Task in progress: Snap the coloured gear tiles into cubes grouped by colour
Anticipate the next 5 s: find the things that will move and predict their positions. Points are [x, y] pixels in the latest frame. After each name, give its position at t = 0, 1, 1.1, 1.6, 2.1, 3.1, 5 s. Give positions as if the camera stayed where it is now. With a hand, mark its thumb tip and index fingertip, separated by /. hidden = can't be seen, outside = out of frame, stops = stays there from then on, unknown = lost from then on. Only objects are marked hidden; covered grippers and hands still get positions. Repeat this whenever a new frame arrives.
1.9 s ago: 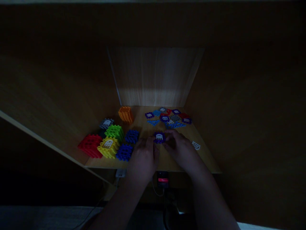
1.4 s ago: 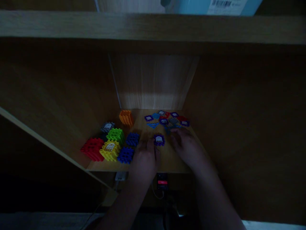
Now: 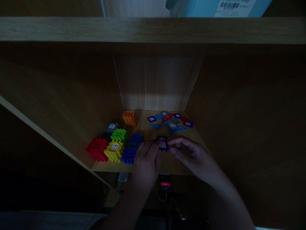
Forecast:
purple square window tile: [163, 145] [166, 154] [166, 153] [165, 139] [163, 140] stops
left hand: [157, 150]/[163, 142] [162, 154]/[171, 153] [161, 154]/[171, 153] [159, 147]/[159, 138] [156, 147]/[159, 141] [156, 148]/[159, 142] [159, 148]/[160, 144]
right hand: [170, 149]/[167, 145] [173, 160]/[172, 151] [173, 161]/[172, 151] [169, 144]/[171, 140] [167, 144]/[167, 139] [168, 147]/[168, 140] unknown

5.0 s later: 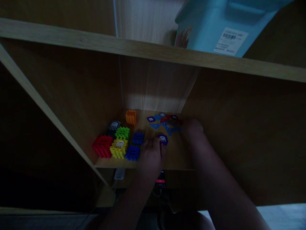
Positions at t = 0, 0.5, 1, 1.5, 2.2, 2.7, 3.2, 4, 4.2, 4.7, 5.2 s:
left hand: [160, 146]/[162, 143] [160, 147]/[164, 137] [159, 147]/[164, 143] [160, 148]/[164, 143] [162, 146]/[163, 141] [163, 146]/[162, 139] [162, 146]/[162, 146] [161, 147]/[161, 153] stops

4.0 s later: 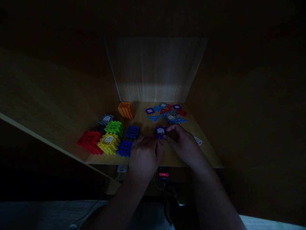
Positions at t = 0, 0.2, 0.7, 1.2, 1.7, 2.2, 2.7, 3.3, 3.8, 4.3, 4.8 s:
purple square window tile: [177, 107] [177, 107] [177, 107] [173, 104] [168, 100] [157, 134] [164, 139] [160, 131] stops
left hand: [158, 142]/[157, 148] [158, 142]/[157, 149] [158, 142]/[158, 149] [158, 143]/[158, 149] [158, 141]/[158, 135] [152, 141]/[158, 134] [159, 144]/[164, 136] [163, 147]/[160, 156] stops
right hand: [164, 135]/[167, 131] [164, 135]/[167, 131] [174, 127]/[173, 125] [170, 106]/[171, 106] [167, 104]/[172, 103] [163, 142]/[164, 135] [170, 146]/[174, 137] [165, 135]/[168, 128] [165, 135]/[167, 128] [167, 133]/[167, 127] [150, 110]/[150, 110]

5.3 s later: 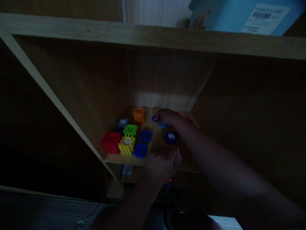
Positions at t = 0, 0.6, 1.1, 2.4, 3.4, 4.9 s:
purple square window tile: [155, 118] [173, 132] [171, 135] [155, 125] stops
light blue square tile: [165, 115] [165, 115] [165, 115] [165, 115] [165, 116] [172, 140]
left hand: [177, 151]/[173, 158] [177, 151]/[174, 159] [177, 151]/[174, 159] [178, 152]/[174, 160] [178, 152]/[174, 160] [169, 146]/[170, 135]
right hand: [157, 123]/[157, 122] [176, 138]/[174, 130] [174, 140]/[171, 132] [156, 135]/[154, 119] [164, 121]/[165, 116] [170, 133]/[172, 133]

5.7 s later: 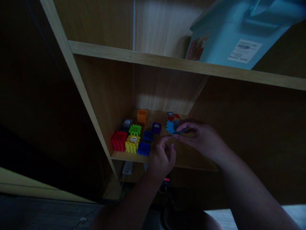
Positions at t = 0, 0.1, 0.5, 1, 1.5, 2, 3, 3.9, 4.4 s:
light blue square tile: [171, 127] [161, 121] [125, 124] [123, 127] hidden hidden hidden hidden hidden
left hand: [171, 146]/[168, 137] [173, 148]/[174, 146] [176, 155]/[175, 157] [177, 152]/[175, 146] [178, 155]/[176, 156] [178, 150]/[176, 155] [174, 147]/[170, 150] [173, 145]/[172, 138] [173, 145]/[171, 144]
right hand: [174, 136]/[176, 133] [163, 130]/[167, 127] [128, 130]/[131, 128] [123, 130]/[126, 129] [134, 118]/[135, 122] [184, 127]/[182, 127] [170, 130]/[171, 124] [173, 137]/[171, 136] [175, 134]/[173, 134]

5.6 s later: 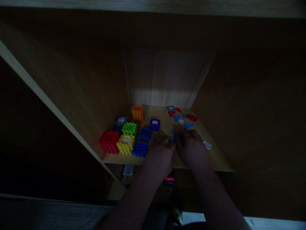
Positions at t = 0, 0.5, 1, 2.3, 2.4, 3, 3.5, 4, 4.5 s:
light blue triangle tile: [176, 133] [177, 134] [179, 134] [179, 138] [179, 137] [173, 135] [172, 137] stops
light blue triangle tile: [188, 126] [188, 126] [188, 126] [188, 126] [188, 126] [188, 126] [188, 126] [187, 125] [175, 128]
left hand: [174, 150]/[175, 150] [172, 149]/[175, 143] [173, 149]/[175, 140] [170, 148]/[173, 145] [169, 148]/[173, 144] [166, 146]/[169, 135] [165, 144]/[170, 138] stops
right hand: [178, 138]/[179, 136] [179, 137]/[184, 130] [180, 136]/[180, 133] [188, 139]/[183, 138] [188, 139]/[184, 138] [178, 137]/[176, 138] [178, 140]/[175, 138] [185, 135]/[182, 130] [189, 139]/[180, 129]

